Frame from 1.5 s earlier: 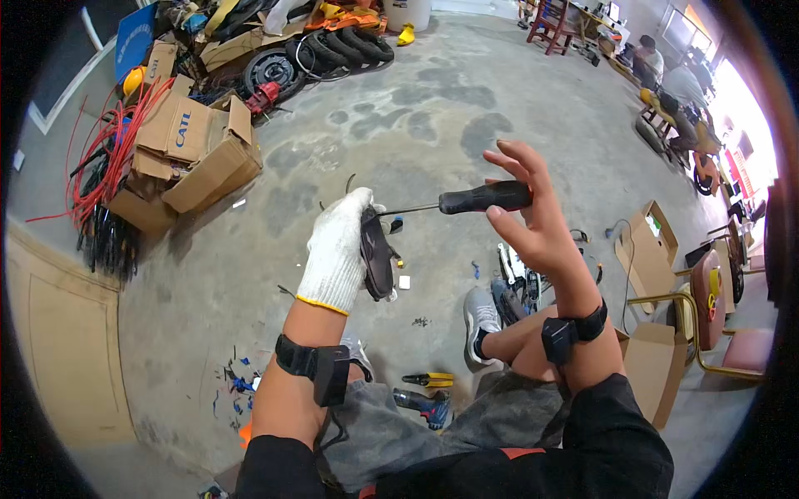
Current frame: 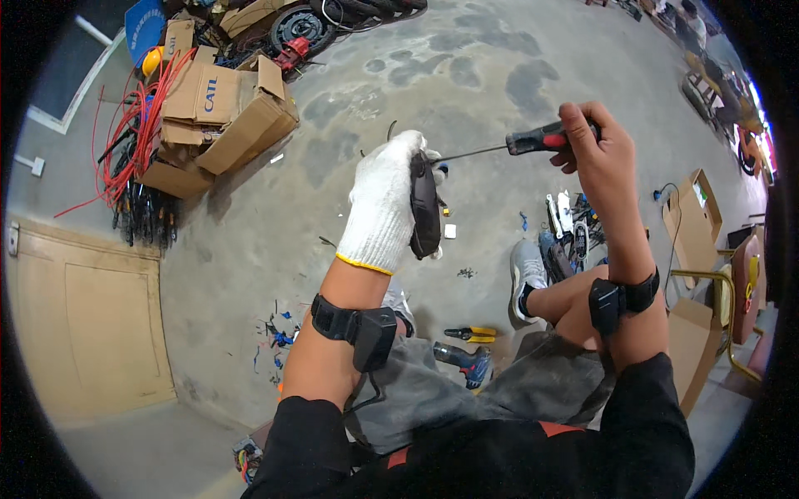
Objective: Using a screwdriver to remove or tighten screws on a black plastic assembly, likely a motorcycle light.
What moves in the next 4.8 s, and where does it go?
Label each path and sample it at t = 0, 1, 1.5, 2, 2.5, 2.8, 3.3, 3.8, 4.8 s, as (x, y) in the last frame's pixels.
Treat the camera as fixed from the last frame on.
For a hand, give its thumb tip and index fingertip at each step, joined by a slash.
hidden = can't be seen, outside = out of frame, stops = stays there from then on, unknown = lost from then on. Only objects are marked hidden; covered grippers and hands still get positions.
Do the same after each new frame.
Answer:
black and red screwdriver: (527, 142) (517, 149) (516, 147) (512, 147) (510, 154) (507, 144) (519, 146) (525, 142) (515, 148)
black oval light assembly: (424, 207) (417, 199) (417, 201) (414, 198) (410, 211) (402, 194) (414, 203) stops
left hand: (416, 135)/(427, 152) (386, 120)/(418, 141) (398, 123)/(419, 143) (397, 125)/(411, 141) (404, 135)/(414, 152) (381, 123)/(398, 136) (402, 129)/(414, 143) (399, 126)/(410, 141) (409, 129)/(416, 142)
right hand: (557, 113)/(556, 122) (553, 130)/(558, 124) (551, 146)/(543, 125) (549, 152)/(552, 102) (540, 148)/(543, 139) (542, 133)/(552, 142) (544, 153)/(546, 132) (557, 147)/(562, 102) (552, 159)/(549, 104)

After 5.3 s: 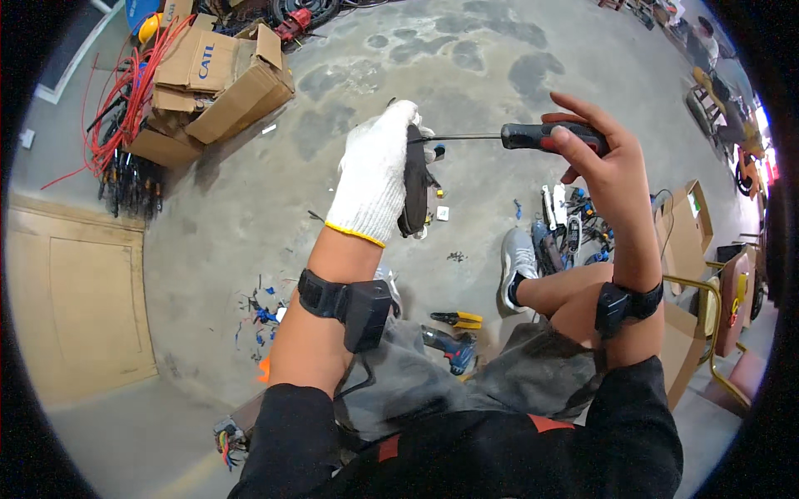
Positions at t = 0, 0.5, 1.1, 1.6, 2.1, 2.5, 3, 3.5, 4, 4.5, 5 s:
black and red screwdriver: (522, 136) (521, 134) (539, 121) (534, 204) hidden hidden hidden hidden hidden hidden hidden
black oval light assembly: (415, 182) (408, 179) (418, 166) (427, 135) (518, 88) (653, 183) (597, 280) (623, 204) (292, 238) (340, 234) (326, 239)
left hand: (411, 105)/(423, 125) (393, 107)/(407, 119) (406, 86)/(423, 103) (384, 63)/(412, 64) (409, 79)/(429, 91) (447, 91)/(450, 103) (508, 174)/(500, 151) (583, 209)/(588, 197) (291, 240)/(288, 239) (340, 239)/(336, 242) (295, 304)/(294, 302)
right hand: (558, 124)/(554, 97) (557, 152)/(573, 88) (583, 109)/(583, 103) (504, 154)/(489, 134) (529, 149)/(535, 138) (665, 207)/(672, 191) (595, 302)/(601, 304) (657, 231)/(675, 197) (594, 373)/(598, 366) (578, 409)/(579, 411) (561, 293)/(571, 287)

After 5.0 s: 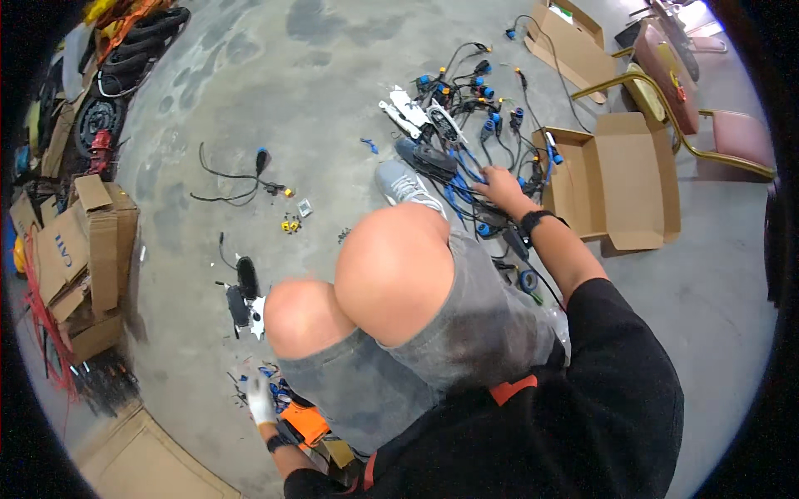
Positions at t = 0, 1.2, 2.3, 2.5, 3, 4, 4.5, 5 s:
black and red screwdriver: hidden (473, 188) (488, 151) (504, 145) (282, 330) hidden hidden (375, 210)
black oval light assembly with metal bracket: (444, 127) (442, 121) (462, 112) (449, 81) (100, 278) (96, 293) (86, 321) (133, 253)
left hand: (261, 377)/(262, 375) (337, 426)/(342, 427) (288, 419)/(290, 420) (178, 387)/(176, 376) (27, 268)/(111, 96) (106, 281)/(121, 271) (110, 320)/(124, 307) (93, 221)/(103, 208)
right hand: (475, 187)/(483, 173) (441, 138)/(457, 123) (461, 111)/(463, 109) (449, 82)/(430, 72) (89, 298)/(127, 224) (373, 217)/(380, 218) (379, 196)/(384, 196) (351, 183)/(355, 190)

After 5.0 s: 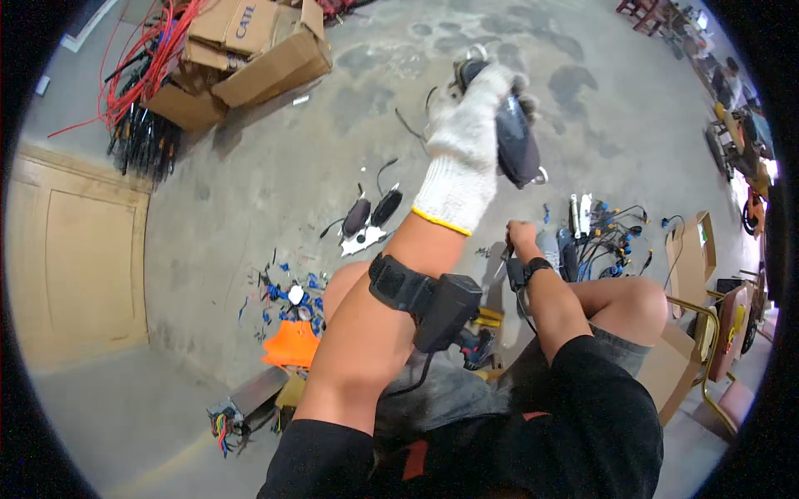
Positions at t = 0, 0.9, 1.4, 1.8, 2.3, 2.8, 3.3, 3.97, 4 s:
black and red screwdriver: (507, 253) (604, 185) (603, 172) (610, 195) (614, 208) (611, 210) (622, 168) (643, 121) (643, 121)
black oval light assembly with metal bracket: (509, 128) (549, 157) (560, 133) (561, 139) (576, 167) (568, 178) (547, 167) (541, 172) (542, 171)
left hand: (500, 68)/(502, 72) (588, 158)/(564, 106) (588, 146)/(578, 98) (579, 154)/(577, 108) (601, 190)/(610, 115) (607, 151)/(588, 120) (521, 88)/(546, 97) (526, 97)/(545, 107) (527, 98)/(546, 109)
right hand: (510, 221)/(508, 228) (597, 124)/(589, 113) (581, 116)/(582, 102) (590, 128)/(583, 119) (600, 135)/(592, 112) (604, 120)/(589, 119) (695, 131)/(679, 132) (679, 113)/(688, 112) (678, 113)/(688, 112)

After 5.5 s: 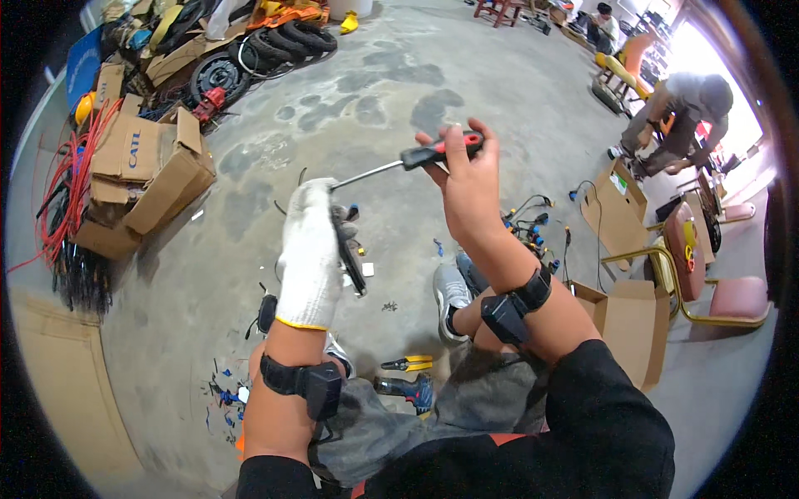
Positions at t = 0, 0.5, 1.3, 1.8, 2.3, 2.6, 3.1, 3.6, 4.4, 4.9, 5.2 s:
black and red screwdriver: (417, 157) (408, 158) (427, 171) (415, 176) (406, 177) (397, 172) (405, 169) (406, 167) (401, 174) (403, 178) (395, 177)
black oval light assembly with metal bracket: (347, 249) (328, 246) (327, 252) (319, 253) stops
left hand: (319, 185)/(333, 184) (349, 205)/(316, 180) (347, 241)/(327, 193) (340, 237)/(321, 189) (335, 232)/(314, 188) (330, 231)/(309, 188) (337, 236)/(319, 193) (340, 234)/(322, 190) (338, 236)/(322, 192) stops
right hand: (451, 127)/(467, 121) (458, 121)/(449, 114) (465, 134)/(456, 139) (441, 149)/(443, 171) (443, 142)/(440, 165) (443, 142)/(433, 131) (457, 131)/(443, 124) (462, 134)/(451, 117) (446, 141)/(440, 124) (441, 140)/(431, 147) (450, 173)/(447, 113)

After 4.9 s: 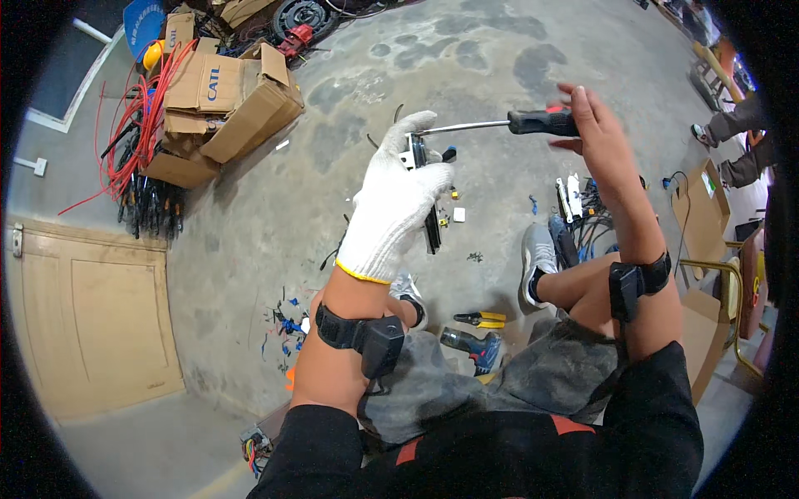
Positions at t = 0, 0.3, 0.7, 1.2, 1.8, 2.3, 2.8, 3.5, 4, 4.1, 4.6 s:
left hand: (451, 173)/(438, 125) (446, 173)/(434, 124) (446, 169)/(428, 121) (453, 182)/(442, 131) (448, 180)/(436, 132) (443, 173)/(428, 123) (444, 173)/(427, 124) (435, 173)/(421, 125) (433, 173)/(417, 126) stops
right hand: (567, 90)/(552, 96) (587, 124)/(583, 60) (579, 99)/(581, 62) (577, 96)/(576, 79) (575, 96)/(562, 86) (571, 100)/(556, 93) (578, 113)/(575, 66) (569, 110)/(560, 78) (567, 118)/(567, 65) (569, 118)/(557, 82) (567, 120)/(564, 69)

